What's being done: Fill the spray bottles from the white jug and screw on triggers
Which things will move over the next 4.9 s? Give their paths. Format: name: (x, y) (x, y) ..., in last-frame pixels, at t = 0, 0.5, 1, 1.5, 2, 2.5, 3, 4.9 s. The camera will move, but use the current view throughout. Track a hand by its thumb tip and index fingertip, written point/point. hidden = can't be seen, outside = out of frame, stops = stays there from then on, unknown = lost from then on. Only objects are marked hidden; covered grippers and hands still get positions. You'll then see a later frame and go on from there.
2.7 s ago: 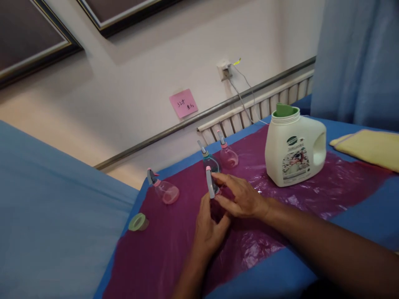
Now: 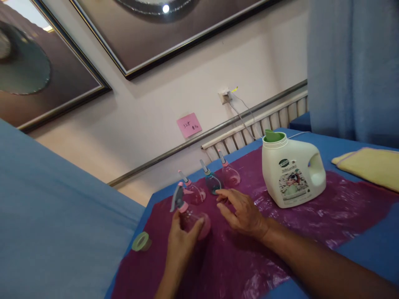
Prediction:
clear pink spray bottle: (195, 222) (216, 228) (216, 233) (217, 234) (217, 235) (217, 235) (218, 236) (228, 235)
gray and pink spray trigger with tube: (178, 197) (208, 204) (207, 211) (209, 210) (209, 211) (208, 213) (206, 210) outside
left hand: (201, 217)/(187, 207) (229, 227)/(217, 209) (228, 232)/(219, 215) (229, 233)/(219, 218) (230, 232)/(218, 214) (229, 233)/(222, 216) (230, 231)/(218, 212) (243, 239)/(225, 215)
right hand: (220, 205)/(214, 196) (214, 219)/(212, 209) (217, 224)/(215, 216) (217, 226)/(212, 203) (217, 224)/(215, 195) (216, 221)/(215, 194) (216, 224)/(215, 195) outside

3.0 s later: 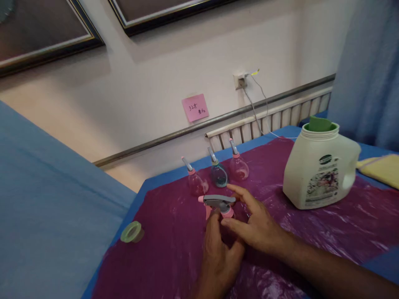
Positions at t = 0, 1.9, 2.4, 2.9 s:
clear pink spray bottle: (229, 233) (239, 230) (247, 228) (234, 241)
gray and pink spray trigger with tube: (218, 203) outside outside (138, 297)
left hand: (243, 229)/(227, 206) (255, 238)/(233, 210) (268, 246)/(237, 204) (243, 241)/(218, 205)
right hand: (227, 220)/(226, 186) outside (152, 292)/(149, 293) (295, 255)/(286, 238)

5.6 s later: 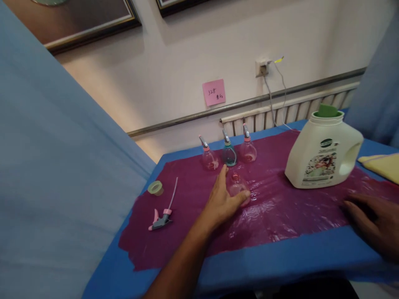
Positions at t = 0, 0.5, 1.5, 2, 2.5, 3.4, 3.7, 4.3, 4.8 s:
clear pink spray bottle: (238, 189) (238, 189) (232, 184) (232, 185) (231, 185) (222, 181) (219, 180) (218, 183) (220, 183)
white jug with green spout: (323, 152) (323, 152) (323, 152) (323, 152) (313, 156) (295, 163) (287, 166) stops
left hand: (248, 194)/(225, 166) (245, 199)/(230, 176) (239, 192)/(224, 173) (239, 193)/(223, 173) (238, 194)/(222, 173) (230, 187)/(212, 168) (227, 186)/(210, 169) (223, 192)/(211, 172) (223, 193)/(216, 170)

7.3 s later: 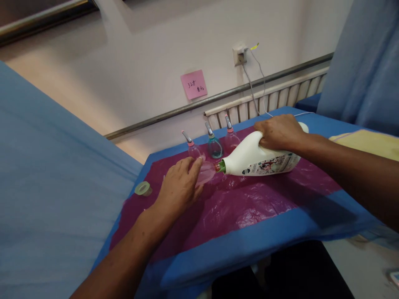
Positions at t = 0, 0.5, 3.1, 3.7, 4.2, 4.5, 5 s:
clear pink spray bottle: (204, 173) (205, 171) (208, 167) (208, 166) (210, 163) (210, 162) (212, 160)
left hand: (199, 183)/(202, 160) (198, 182)/(202, 160) (197, 175)/(205, 155) (194, 171)/(207, 152) (193, 167)/(209, 151) (194, 163)/(210, 150) (199, 159)/(218, 149)

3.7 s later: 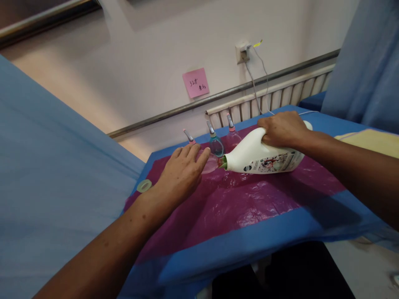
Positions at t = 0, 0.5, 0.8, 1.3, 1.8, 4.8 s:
clear pink spray bottle: (209, 164) (211, 162) (211, 161) (213, 159) (217, 157) hidden
white jug with green spout: (266, 153) (266, 152) (266, 152) (267, 151) hidden (297, 137)
left hand: (195, 170)/(208, 151) (195, 165)/(210, 150) (196, 162)/(212, 148) (200, 157)/(219, 148) (205, 156)/(223, 149) unknown

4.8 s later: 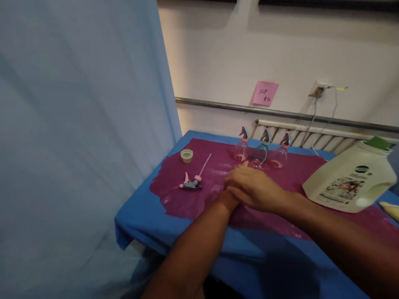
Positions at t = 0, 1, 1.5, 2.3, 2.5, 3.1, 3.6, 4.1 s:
gray and pink spray trigger with tube: (191, 184) (249, 127) (280, 127) (262, 150) (260, 150) (258, 152) stops
right hand: (230, 188)/(224, 185) (244, 140)/(244, 129) (268, 138)/(270, 135) (257, 159)/(256, 153) (255, 159)/(255, 156) (254, 161)/(253, 157) (259, 162)/(256, 150) (255, 162)/(257, 150)

